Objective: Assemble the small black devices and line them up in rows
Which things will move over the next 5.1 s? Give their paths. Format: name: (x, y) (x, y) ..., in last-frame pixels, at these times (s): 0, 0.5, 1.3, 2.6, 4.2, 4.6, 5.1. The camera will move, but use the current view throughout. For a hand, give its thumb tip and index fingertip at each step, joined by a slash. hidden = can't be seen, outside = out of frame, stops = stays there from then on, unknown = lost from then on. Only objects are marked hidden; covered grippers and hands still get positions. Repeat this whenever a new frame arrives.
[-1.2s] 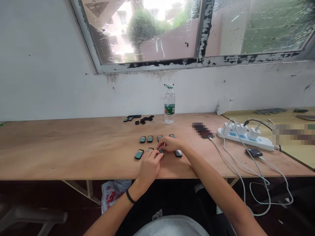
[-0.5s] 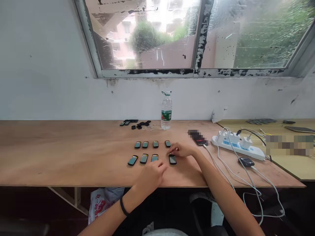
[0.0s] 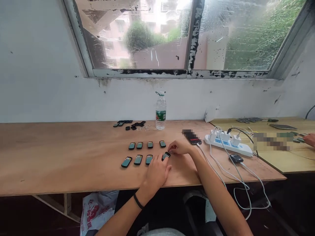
left hand: (170, 165)/(169, 161) (164, 164)/(169, 165) (164, 166)/(169, 166) (132, 133)/(132, 134) (131, 141)/(131, 143) (133, 150)/(129, 147) (129, 150)/(129, 148)
right hand: (171, 152)/(168, 153) (170, 154)/(168, 155) (165, 158)/(165, 159) (163, 146)/(159, 148) (138, 169)/(134, 161) (137, 145)/(134, 147) (133, 148)/(134, 145)

